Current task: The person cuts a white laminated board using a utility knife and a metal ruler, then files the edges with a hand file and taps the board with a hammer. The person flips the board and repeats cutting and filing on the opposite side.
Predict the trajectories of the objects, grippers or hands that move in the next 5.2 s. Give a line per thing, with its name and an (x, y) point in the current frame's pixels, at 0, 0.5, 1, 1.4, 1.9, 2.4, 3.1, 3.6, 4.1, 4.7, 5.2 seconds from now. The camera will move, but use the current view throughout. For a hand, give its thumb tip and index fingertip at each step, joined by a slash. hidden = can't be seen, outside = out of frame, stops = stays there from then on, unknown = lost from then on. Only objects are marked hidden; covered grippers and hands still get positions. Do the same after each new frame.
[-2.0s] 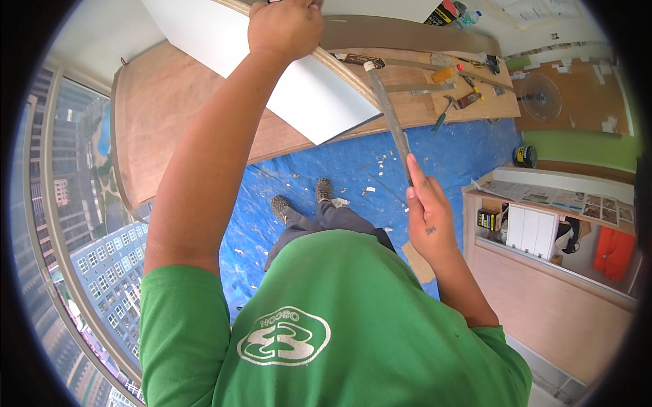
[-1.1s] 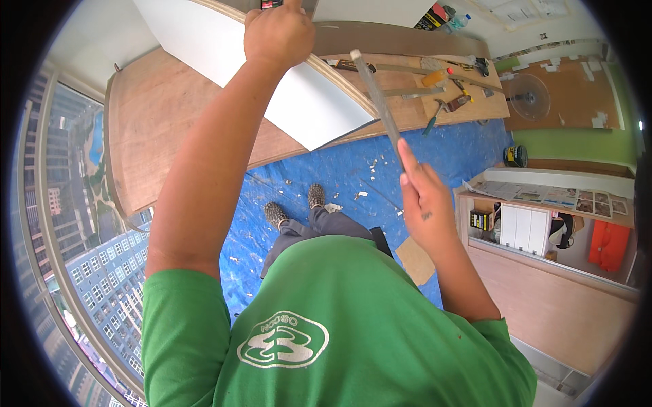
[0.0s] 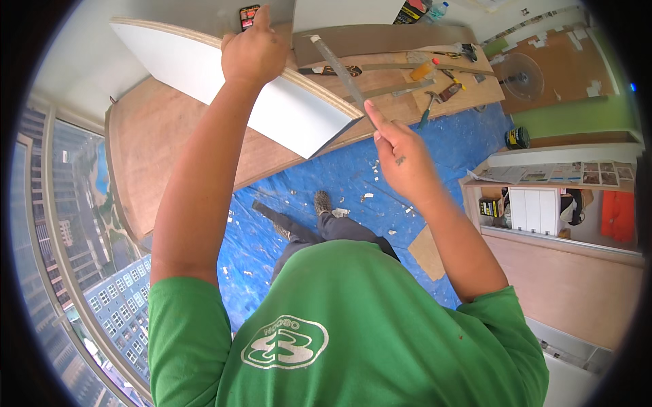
white laminated board: (224, 86) (226, 81) (224, 79) (231, 77) (251, 64) (245, 57) (265, 66) (254, 88) (260, 95) stops
hand file with black handle: (361, 102) (368, 105) (376, 101) (382, 81) (380, 91) (367, 86) (373, 92) (366, 113) (378, 112) (383, 115) (366, 117)
left hand: (267, 33)/(265, 9) (267, 35)/(261, 10) (263, 37)/(261, 14) (264, 38)/(261, 23) (325, 89)/(313, 84) (343, 137)/(348, 123) (345, 135)/(343, 131) (339, 125)/(282, 108) (343, 124)/(287, 105) unknown
right hand: (381, 142)/(371, 104) (385, 149)/(376, 110) (372, 121)/(363, 108) (365, 113)/(367, 121) (380, 108)/(382, 120) (368, 98)/(370, 108) (375, 104)/(372, 111) (395, 115)/(376, 100) (408, 115)/(385, 104) (413, 113)/(389, 105) (398, 111)/(370, 105)

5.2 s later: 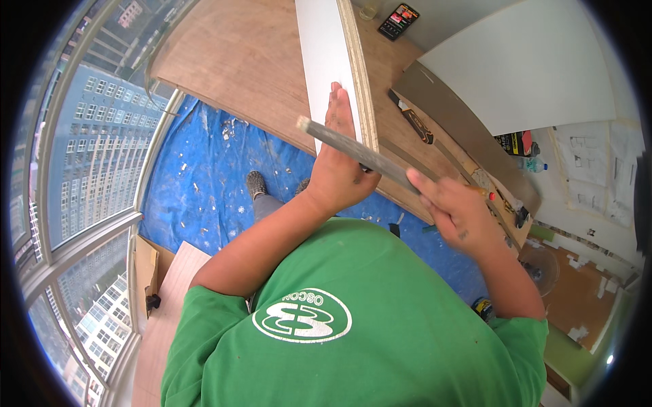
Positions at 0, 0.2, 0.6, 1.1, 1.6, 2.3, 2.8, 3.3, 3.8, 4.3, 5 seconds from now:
white laminated board: (334, 61) (334, 62) (333, 60) (332, 59) (329, 58) (325, 51) (329, 43) (338, 37) (345, 11) (352, 18) (351, 36)
hand file with black handle: (395, 173) (378, 140) (382, 155) (369, 127) (373, 122) (369, 120) (424, 117) (411, 158) (406, 156) (416, 168) (421, 161)
right hand: (425, 198)/(408, 166) (414, 170)/(395, 139) (418, 179)/(397, 148) (409, 168)/(388, 134) (405, 159)/(388, 124) (406, 143)/(383, 107) (426, 134)/(424, 110) (412, 174)/(412, 154) (407, 171)/(404, 154) (400, 181)/(399, 177) (405, 177)/(402, 177)

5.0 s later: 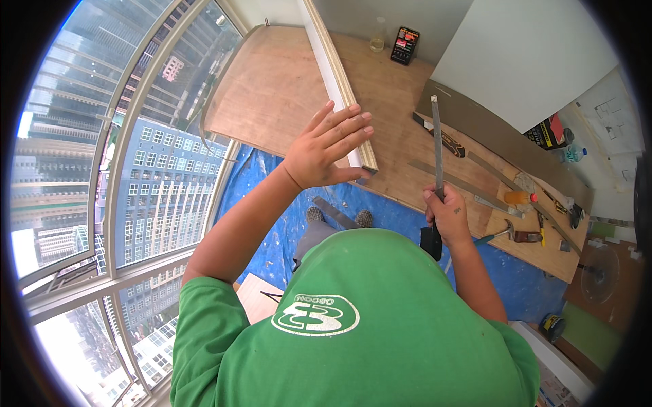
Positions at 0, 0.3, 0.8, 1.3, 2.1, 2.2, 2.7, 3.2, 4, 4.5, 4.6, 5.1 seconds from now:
white laminated board: (335, 81) (335, 81) (331, 83) (331, 70) (314, 51) (313, 44) (316, 38) (326, 52) (324, 65) (333, 88) stops
hand file with black handle: (439, 173) (438, 175) (439, 180) (448, 175) (437, 127) (426, 122) (391, 144) (359, 143) (481, 220) (443, 216) (443, 212) (444, 207)
left hand: (365, 173)/(375, 128) (373, 166)/(382, 131) (376, 164)/(389, 134) (371, 164)/(385, 126) (351, 83)/(360, 59) (345, 60)/(355, 42) outside outside (342, 42)/(345, 39) (365, 36)/(355, 34) (363, 36)/(353, 33) (360, 32)/(350, 30)
right hand: (426, 191)/(425, 192) (425, 190)/(423, 192) (426, 192)/(423, 193) (430, 187)/(429, 196) (409, 149)/(410, 131) (399, 138)/(405, 122) (360, 139)/(390, 130) (347, 145)/(378, 123) (448, 196)/(444, 207) (437, 208)/(440, 212) (439, 205)/(441, 211) (442, 202)/(446, 210)

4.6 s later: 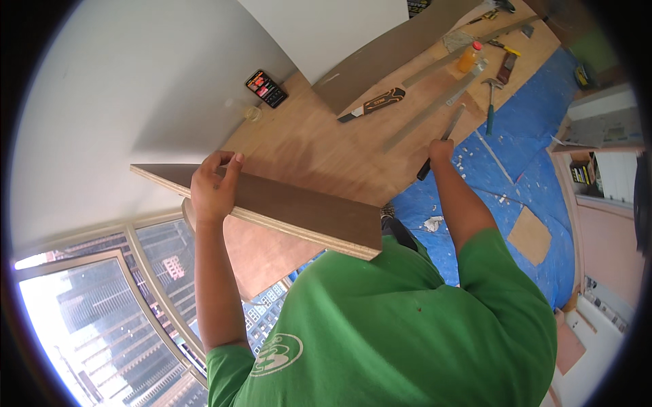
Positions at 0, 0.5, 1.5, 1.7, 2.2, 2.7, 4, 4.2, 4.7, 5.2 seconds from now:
white laminated board: (280, 209) (282, 207) (269, 208) (268, 210) (244, 206) (221, 197) (158, 150) (164, 150) (179, 149) (109, 185)
left hand: (239, 154)/(231, 159) (233, 153)/(227, 158) (232, 153)/(228, 155) (231, 155)/(227, 155) (211, 150)/(209, 142) (196, 205)/(184, 194) (105, 263)/(106, 230) (111, 257)/(113, 231) (122, 249)/(125, 228) (138, 276)/(139, 249)
right hand: (435, 142)/(441, 141) (434, 136)/(443, 136) (385, 159)/(387, 159) (375, 166)/(377, 165) (297, 178)/(302, 167) (215, 194)/(211, 161) (302, 90)/(345, 52) (312, 100)/(338, 59) (324, 103)/(339, 65) (131, 207)/(144, 162)

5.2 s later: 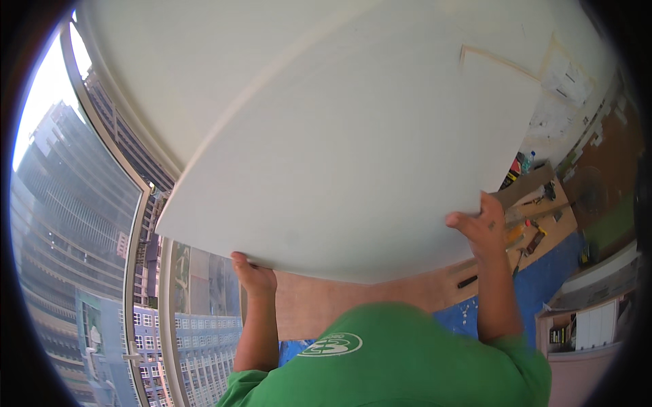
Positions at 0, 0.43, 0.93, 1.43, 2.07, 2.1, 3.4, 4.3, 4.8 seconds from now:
white laminated board: (351, 163) (314, 161) (409, 160) (463, 157) (412, 236) (410, 242) (386, 297) (431, 277) (402, 272)
left hand: (228, 252)/(238, 228) (192, 194)/(205, 176) outside (350, 235)/(366, 242) (265, 245)/(267, 256) (264, 248)/(265, 260) (257, 272)/(244, 284) (382, 286)/(375, 271) (364, 303)/(353, 292)
right hand: (443, 214)/(448, 197) (411, 214)/(415, 184) (573, 202)/(570, 169) (593, 220)/(582, 193) (491, 311)/(496, 277) (489, 309)/(493, 277) (449, 277)/(429, 290) (453, 311)/(448, 316) (504, 286)/(502, 292)

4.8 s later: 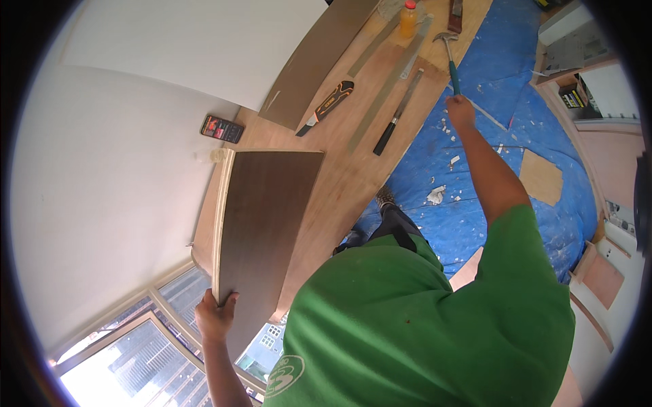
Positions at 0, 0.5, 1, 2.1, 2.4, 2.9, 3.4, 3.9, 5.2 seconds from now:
white laminated board: (260, 224) (267, 226) (273, 209) (312, 190) (317, 188) (314, 188) (320, 186) stops
black and orange utility knife: (327, 107) (324, 110) (326, 109) (377, 182) (376, 182) (377, 183) (386, 185) (374, 182) (385, 185)
left hand: (236, 295)/(220, 297) (244, 282)/(230, 282) (255, 228)/(242, 213) (301, 201)/(298, 161) (303, 202)/(304, 161) (300, 204)/(300, 161) (303, 203)/(303, 162) (307, 207)/(307, 162) (313, 205)/(309, 159)
right hand: (441, 98)/(446, 105) (334, 111)/(325, 99) (338, 116)/(335, 108) (379, 186)/(384, 190) (379, 186)/(385, 190) (382, 189)/(388, 192) (389, 188)/(391, 190) (374, 185)/(378, 188) (382, 189)/(388, 190)

